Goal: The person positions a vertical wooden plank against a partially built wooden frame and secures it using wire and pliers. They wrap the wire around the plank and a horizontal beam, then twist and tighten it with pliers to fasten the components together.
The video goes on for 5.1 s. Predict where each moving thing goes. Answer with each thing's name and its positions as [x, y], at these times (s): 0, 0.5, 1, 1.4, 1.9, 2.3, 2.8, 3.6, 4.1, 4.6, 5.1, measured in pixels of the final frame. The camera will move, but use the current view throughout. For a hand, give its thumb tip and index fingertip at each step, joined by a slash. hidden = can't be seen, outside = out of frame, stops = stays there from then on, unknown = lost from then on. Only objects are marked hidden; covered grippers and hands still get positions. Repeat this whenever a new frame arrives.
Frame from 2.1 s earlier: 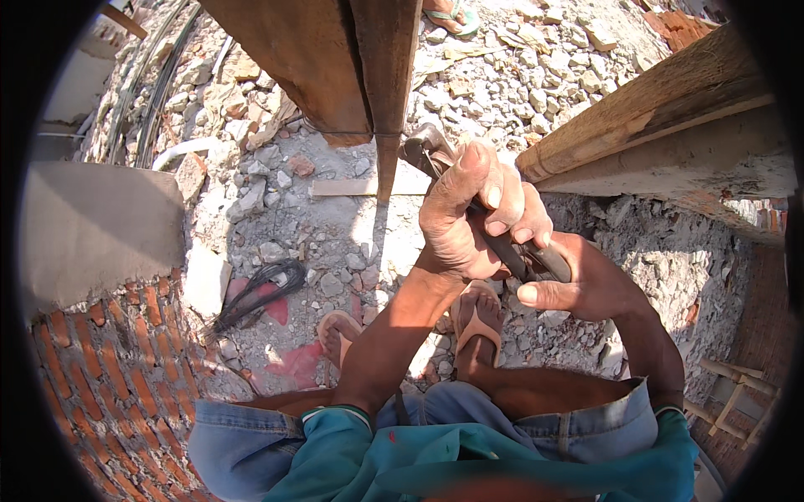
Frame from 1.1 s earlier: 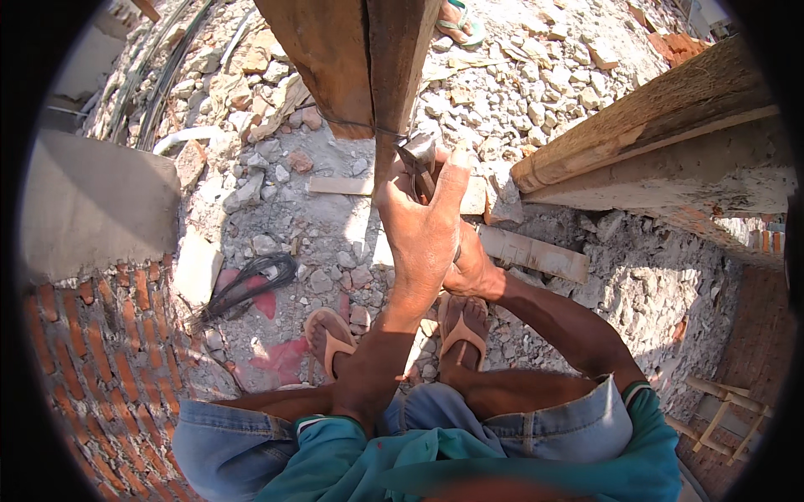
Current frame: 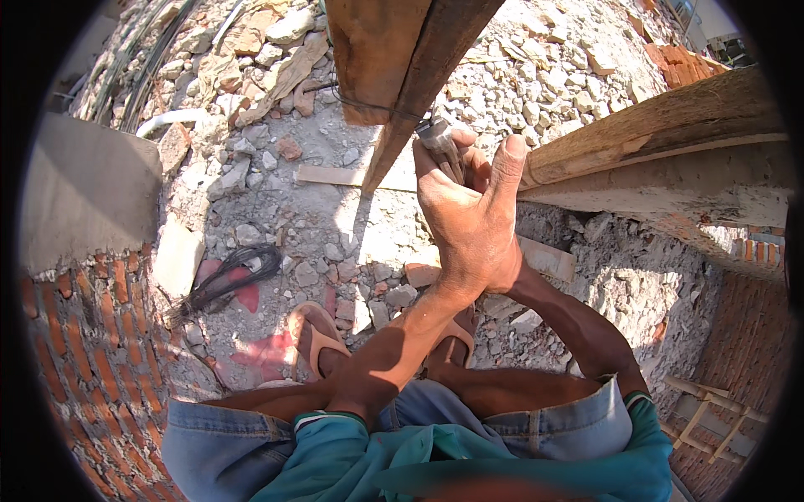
black pincer pliers with orange bands: [452, 169] [485, 207] [449, 168] [446, 166] [479, 190] [467, 170] [470, 168] [480, 158] [487, 186] [485, 181] [497, 204]
left hand: [517, 140]/[485, 145] [429, 141]/[471, 191] [509, 142]/[476, 144] [513, 156]/[472, 149] [453, 129]/[485, 189] [485, 132]/[483, 152] [531, 159]/[493, 140] [502, 138]/[497, 161] [462, 170]/[497, 190] [471, 135]/[506, 169] [495, 170]/[517, 181]
right hand: [449, 254]/[451, 212] [515, 285]/[489, 282] [450, 258]/[454, 217] [438, 253]/[444, 211] [501, 267]/[480, 245] [492, 248]/[481, 218] [463, 246]/[472, 211] [470, 256]/[489, 222] [503, 269]/[506, 288] [495, 274]/[506, 228] [515, 256]/[549, 220]

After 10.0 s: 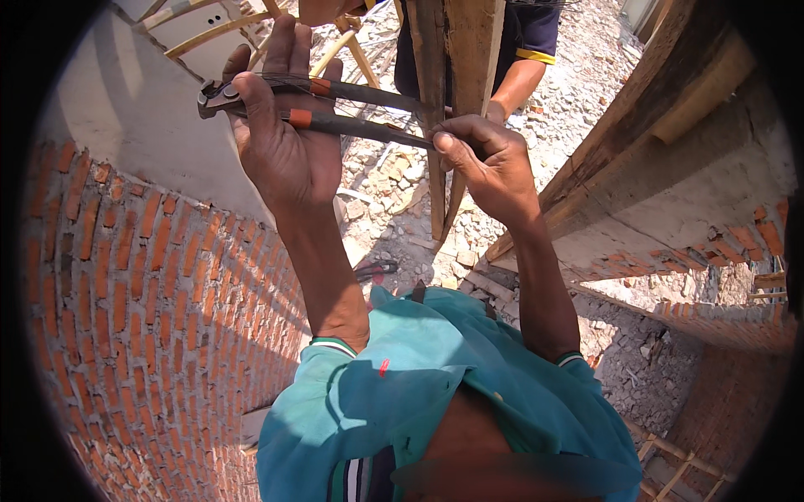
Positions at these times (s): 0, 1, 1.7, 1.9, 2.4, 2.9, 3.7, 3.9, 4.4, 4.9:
black pincer pliers with orange bands: [312, 105] [355, 145] [298, 142] [279, 143] hidden hidden hidden hidden hidden hidden
length of thin tie wire: [364, 110] [373, 101] [351, 120] [341, 142] hidden hidden hidden hidden hidden hidden
left hand: [246, 79]/[244, 49] [344, 125]/[347, 90] [290, 94]/[317, 84] [215, 92]/[246, 78] unknown
right hand: [433, 144]/[435, 136] [423, 143]/[427, 145] [404, 178]/[402, 153] [416, 200]/[403, 177] [642, 50]/outside unknown

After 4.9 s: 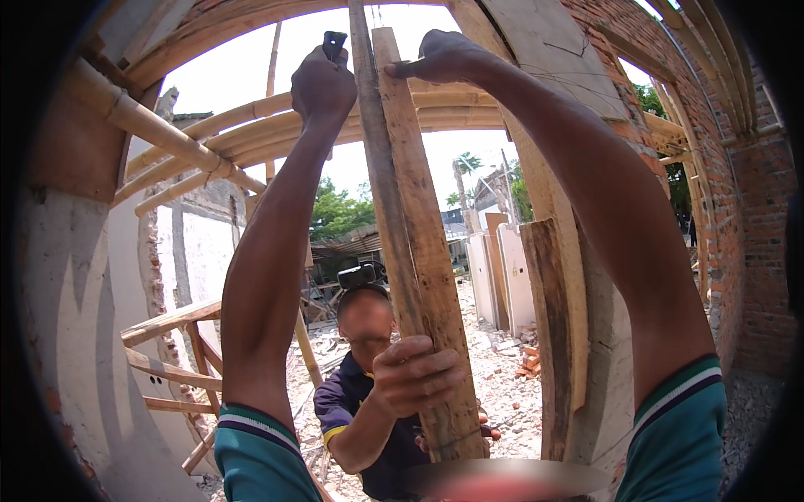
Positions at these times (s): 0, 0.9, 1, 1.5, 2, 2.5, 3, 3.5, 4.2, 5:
black pincer pliers with orange bands: [329, 88] [326, 103] [345, 95] [359, 49] [353, 97] [349, 143] [350, 157] [347, 150] [336, 152] [345, 150]
length of thin tie wire: [374, 69] [377, 72] [386, 69] [384, 52] [389, 52] [387, 53] [376, 55] [385, 51] [387, 55] [393, 56]
left hand: [341, 50]/[334, 58] [336, 42]/[333, 54] [354, 44]/[344, 52] [378, 53]/[365, 46] [384, 53]/[373, 48] [369, 54]/[354, 70] [351, 65]/[367, 84] [380, 42]/[384, 60] [372, 57]/[364, 75] [375, 54]/[367, 72]
right hand: [396, 76]/[429, 73] [404, 74]/[408, 62] [399, 76]/[405, 63] [416, 54]/[413, 54] [416, 45]/[406, 50] [400, 40]/[402, 44] [394, 41]/[400, 44] [390, 41]/[393, 45] [396, 53]/[418, 62] [414, 55]/[420, 56]

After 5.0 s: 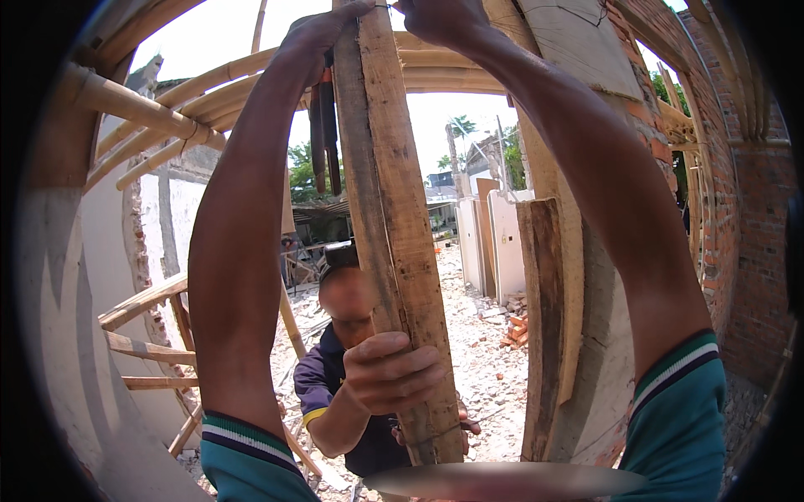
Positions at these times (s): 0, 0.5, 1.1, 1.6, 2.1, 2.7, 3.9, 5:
black pincer pliers with orange bands: [323, 110] [325, 112] [325, 100] [512, 118] [487, 5] outside outside [468, 63]
length of thin tie wire: [381, 6] [372, 8] [366, 6] [380, 8] outside [377, 2] [360, 5] [360, 9]
left hand: [360, 4]/[351, 26] [363, 11]/[341, 33] outside [387, 13]/outside outside outside outside [471, 74]/[481, 60]
right hand: [406, 6]/[412, 8] outside [295, 155]/[348, 157] [505, 123]/[502, 129] [499, 1]/outside outside outside [503, 95]/[503, 68]

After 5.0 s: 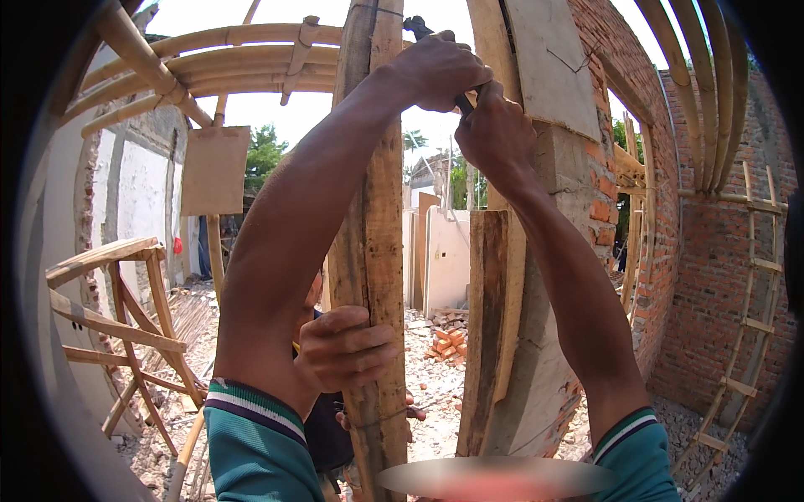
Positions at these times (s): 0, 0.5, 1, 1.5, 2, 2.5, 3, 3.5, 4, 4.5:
black pincer pliers with orange bands: [455, 82] [454, 79] [481, 62] [472, 63] [454, 85] [457, 84] [475, 63] [469, 55] [453, 78] [470, 55]
left hand: [454, 92]/[467, 81] [444, 93]/[462, 84] [486, 74]/[476, 50] [476, 83]/[482, 58] [449, 97]/[459, 91] [458, 105]/[464, 91] [472, 76]/[482, 52] [461, 63]/[483, 51] [455, 96]/[467, 82] [478, 78]/[482, 58]
right hand: [479, 116]/[485, 93] [469, 118]/[480, 102] [504, 84]/[511, 77] [509, 93]/[510, 70] [477, 130]/[490, 108] [470, 122]/[483, 108] [497, 96]/[502, 99] [514, 66]/[512, 48] [480, 119]/[485, 96] [491, 94]/[502, 91]

